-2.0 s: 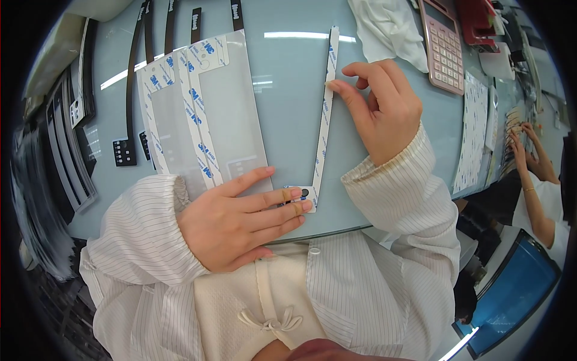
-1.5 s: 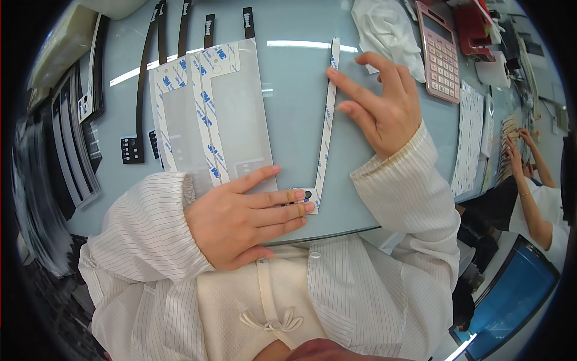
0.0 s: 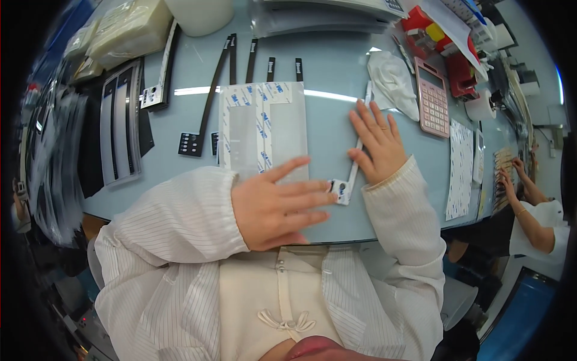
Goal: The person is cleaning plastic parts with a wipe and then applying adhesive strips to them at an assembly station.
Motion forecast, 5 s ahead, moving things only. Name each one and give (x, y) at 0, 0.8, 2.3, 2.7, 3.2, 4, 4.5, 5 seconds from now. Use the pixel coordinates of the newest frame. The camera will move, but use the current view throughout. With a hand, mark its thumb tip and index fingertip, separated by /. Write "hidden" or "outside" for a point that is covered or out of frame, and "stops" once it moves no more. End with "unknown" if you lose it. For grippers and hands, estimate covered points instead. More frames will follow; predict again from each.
L-shaped plastic part with white adhesive strip: (358, 149) hidden (350, 129) stops
translucent adhesive backing sheet: (265, 131) (273, 168) (241, 199) (255, 197) (238, 179) (172, 149) stops
white L-shaped 3M adhesive strip: (268, 131) (269, 166) (249, 201) (257, 194) (234, 184) (166, 133) (165, 127) (202, 113)
white L-shaped 3M adhesive strip: (225, 131) (236, 182) hidden hidden hidden (153, 151) hidden hidden
left hand: (295, 233)/(329, 210) (257, 136)/(264, 75) (248, 176)/(260, 110) (247, 167)/(257, 141) (223, 144)/(220, 131) (150, 97)/(142, 87) (167, 87)/(159, 78) (172, 91)/(160, 62)
right hand: (352, 153)/(355, 113) (305, 111)/(311, 103) (296, 150)/(300, 145) (299, 143)/(300, 138) (270, 88)/(275, 87) (219, 55)/(226, 36) (204, 116)/(207, 99) (212, 111)/(211, 103)

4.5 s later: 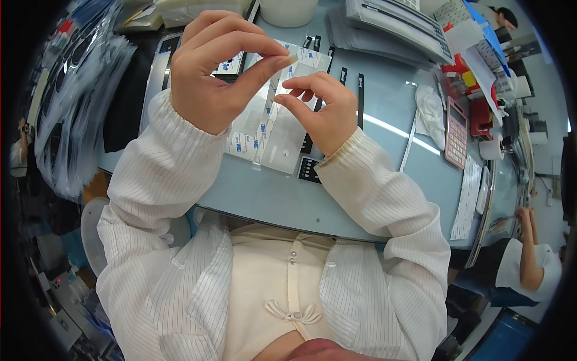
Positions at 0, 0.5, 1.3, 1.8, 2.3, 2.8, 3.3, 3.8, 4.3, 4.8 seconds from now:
translucent adhesive backing sheet: (275, 117) (275, 117) (287, 100) (283, 101) (281, 97) (280, 96) (283, 97) (276, 119) stops
white L-shaped 3M adhesive strip: (271, 97) (283, 97) (307, 86) (313, 85) (306, 70) (311, 68) (386, 74) (397, 108) (395, 114) (391, 117)
white L-shaped 3M adhesive strip: hidden hidden hidden hidden hidden hidden (249, 105) (231, 106) stops
left hand: (274, 62)/(275, 51) (287, 68)/(292, 38) (283, 107)/(273, 59) (276, 110)/(275, 69) (276, 105)/(271, 69) (276, 106)/(272, 70) (263, 104)/(259, 69) (298, 192)/(314, 179) (305, 212)/(336, 191) (306, 204)/(321, 199)
right hand: (280, 101)/(286, 86) (290, 99)/(290, 91) (313, 89)/(320, 80) (314, 97)/(323, 88) (294, 125)/(320, 68) (295, 119)/(324, 69) (358, 123)/(407, 72) (375, 143)/(409, 107) (373, 149)/(404, 113) (371, 155)/(401, 114)

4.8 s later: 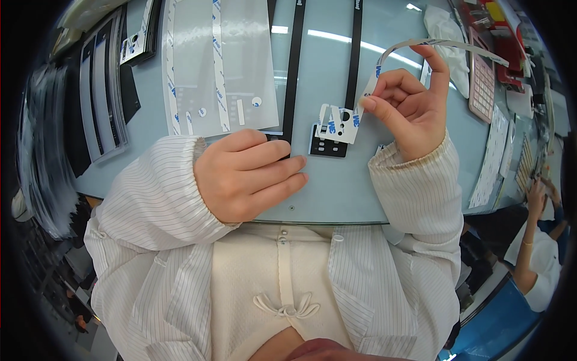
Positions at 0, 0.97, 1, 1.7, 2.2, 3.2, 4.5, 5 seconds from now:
white L-shaped 3M adhesive strip: (391, 49) (380, 65) (380, 66) (374, 75) stops
left hand: (280, 178)/(296, 171) (273, 179)/(289, 170) (273, 180)/(289, 171) (264, 190)/(282, 179) (270, 190)/(287, 179) (265, 189)/(280, 178) (267, 189)/(282, 178) (272, 182)/(293, 169)
right hand: (366, 104)/(407, 46) (358, 124)/(397, 59) (358, 124)/(397, 58) (358, 127)/(397, 63) (359, 130)/(397, 58) (357, 128)/(393, 58) (356, 130)/(392, 63) (356, 130)/(392, 63)

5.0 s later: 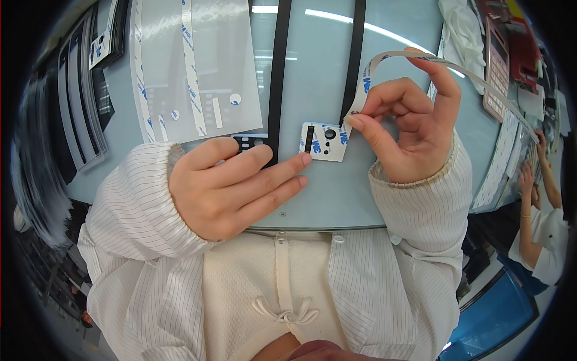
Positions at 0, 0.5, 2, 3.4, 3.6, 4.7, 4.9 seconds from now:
white L-shaped 3M adhesive strip: (378, 59) (373, 64) (367, 86) (358, 87) (360, 85) (350, 85) (355, 83)
black L-shaped plastic part: (353, 65) (353, 65) (353, 70) (352, 83) (354, 82) (346, 81) (351, 79)
left hand: (260, 184)/(283, 169) (264, 179)/(288, 163) (274, 208)/(312, 185) (277, 211)/(316, 184) (277, 211)/(317, 183) (280, 200)/(314, 176) (280, 200)/(314, 173)
right hand: (357, 123)/(405, 50) (357, 121)/(406, 54) (346, 116)/(374, 56) (361, 54)/(370, 49) (367, 49)/(379, 40) (343, 28)/outside (322, 106)/(343, 41)

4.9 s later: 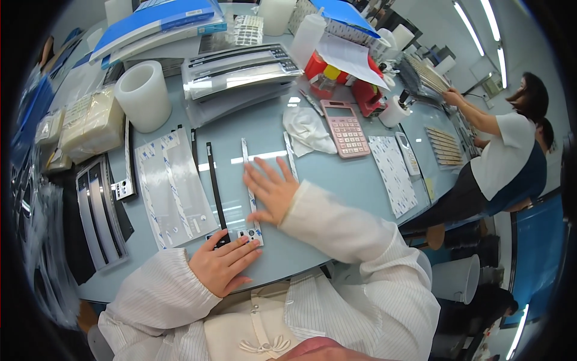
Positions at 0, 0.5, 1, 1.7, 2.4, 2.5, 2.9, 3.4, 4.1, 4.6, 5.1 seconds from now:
translucent adhesive backing sheet: (173, 190) (173, 190) (173, 190) (173, 190) (175, 192) (176, 192) (174, 190) (152, 172) (147, 174) (166, 248) (213, 225)
white L-shaped 3M adhesive strip: (252, 194) (250, 193) (258, 197) (286, 179) stops
black L-shaped plastic part: (252, 194) (250, 193) (258, 197) (286, 179) stops
black L-shaped plastic part: (216, 191) (216, 191) (216, 191) (216, 191) (218, 194) (220, 195) (229, 195) (237, 200) (245, 196) (235, 160) (235, 160)
white L-shaped 3M adhesive strip: (147, 194) (147, 194) (147, 194) (147, 194) (147, 189) (147, 188) (147, 186) hidden hidden (189, 218) (251, 216)
left hand: (247, 279)/(257, 252) (238, 270)/(249, 254) (214, 248)/(221, 241) (154, 213)/(150, 186) (177, 209)/(153, 167) (185, 222)/(166, 173) (199, 245)/(200, 211) (140, 208)/(140, 194) (115, 198)/(108, 186) (101, 244)/(101, 250) (138, 174)/(163, 153)
right hand: (250, 218)/(246, 178) (255, 272)/(243, 231) (268, 254)/(259, 242) (309, 227)/(304, 212) (242, 247)/(219, 203) (247, 243)/(224, 203) (242, 253)/(227, 215) (231, 267)/(218, 229) (260, 246)/(254, 234) (260, 208)/(254, 182) (224, 207)/(219, 199)

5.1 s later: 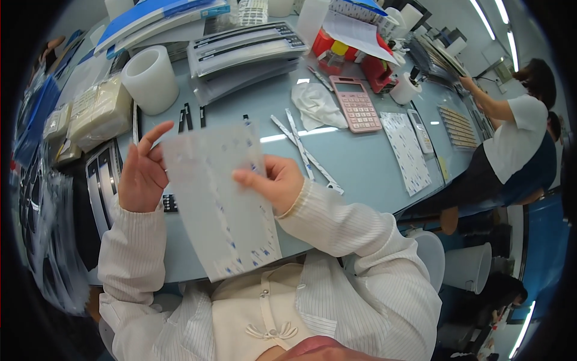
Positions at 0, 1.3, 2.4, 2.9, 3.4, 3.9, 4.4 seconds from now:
translucent adhesive backing sheet: (221, 199) (195, 236) (185, 230) (200, 197) (169, 224) (169, 224) (195, 184)
white L-shaped 3M adhesive strip: (261, 190) (228, 227) (208, 219) (149, 214) (180, 207) (187, 194) (211, 183)
left hand: (144, 150)/(170, 128) (202, 193)/(194, 191) (191, 191)/(183, 182) (130, 282)/(122, 266) (183, 163)/(176, 159) (176, 160)/(170, 156) (209, 172)/(205, 134)
right hand: (232, 181)/(228, 174) (226, 176)/(227, 179) (217, 153)/(214, 171) (215, 118)/(216, 132) (222, 161)/(219, 141) (202, 190)/(201, 184) (218, 176)/(215, 171)

